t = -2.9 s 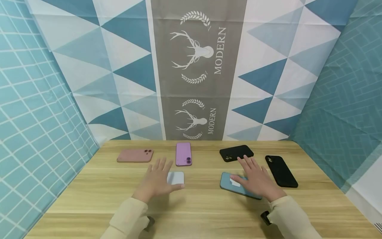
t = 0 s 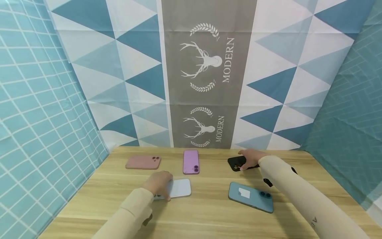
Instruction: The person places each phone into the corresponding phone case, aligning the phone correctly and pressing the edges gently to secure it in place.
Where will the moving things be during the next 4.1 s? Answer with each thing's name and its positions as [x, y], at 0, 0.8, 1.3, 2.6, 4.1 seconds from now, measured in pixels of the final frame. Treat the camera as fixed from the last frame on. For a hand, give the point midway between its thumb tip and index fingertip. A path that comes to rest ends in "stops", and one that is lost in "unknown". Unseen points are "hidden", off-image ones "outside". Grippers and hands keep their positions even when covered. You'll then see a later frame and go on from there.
white phone: [173, 189] [173, 189] [173, 189] [175, 189] [183, 197]
black phone case: [244, 163] [243, 163] [243, 163] [242, 167] [237, 171]
left hand: [166, 193] [166, 193] [166, 193] [167, 193] [176, 192]
right hand: [237, 163] [239, 165] [240, 166] [236, 168] [232, 172]

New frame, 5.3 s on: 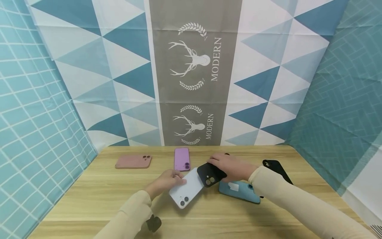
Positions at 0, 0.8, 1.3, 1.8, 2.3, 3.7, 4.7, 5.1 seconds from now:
black phone case: [215, 171] [205, 176] [199, 185] [198, 186] [197, 178] [204, 181] [206, 185] [207, 186]
left hand: [181, 183] [184, 185] [185, 184] [187, 181] [187, 176] [191, 181] [196, 183] [197, 187]
right hand: [211, 173] [202, 180] [194, 189] [193, 189] [200, 177] [210, 167] [210, 171] [211, 171]

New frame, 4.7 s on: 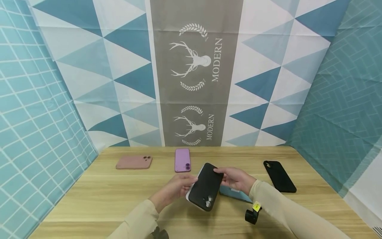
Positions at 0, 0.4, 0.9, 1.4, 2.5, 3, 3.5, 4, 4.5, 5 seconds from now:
black phone case: [207, 186] [208, 186] [209, 186] [209, 186] [206, 181] [207, 181] [205, 180] [204, 177] [206, 170] [209, 166]
left hand: [196, 183] [197, 188] [198, 188] [198, 188] [196, 182] [196, 182] [194, 180] [192, 176] [189, 176] [192, 180]
right hand: [211, 172] [212, 172] [213, 172] [213, 171] [214, 168] [213, 171] [212, 170] [213, 168] [218, 163] [222, 162]

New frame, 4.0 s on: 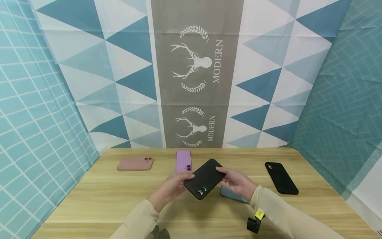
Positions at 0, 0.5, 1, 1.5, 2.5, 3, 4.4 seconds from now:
black phone case: [205, 179] [207, 171] [210, 168] [209, 170] [209, 171] [209, 174] [205, 171]
left hand: [193, 177] [190, 178] [192, 181] [190, 182] [191, 181] [191, 185] [191, 178]
right hand: [214, 169] [219, 165] [223, 164] [221, 166] [220, 168] [220, 171] [216, 166]

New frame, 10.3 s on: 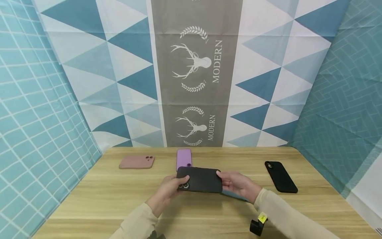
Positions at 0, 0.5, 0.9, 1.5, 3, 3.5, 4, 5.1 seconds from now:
left hand: [185, 179] [186, 177] [187, 177] [182, 175] [181, 171] [182, 173] [182, 175] [182, 177]

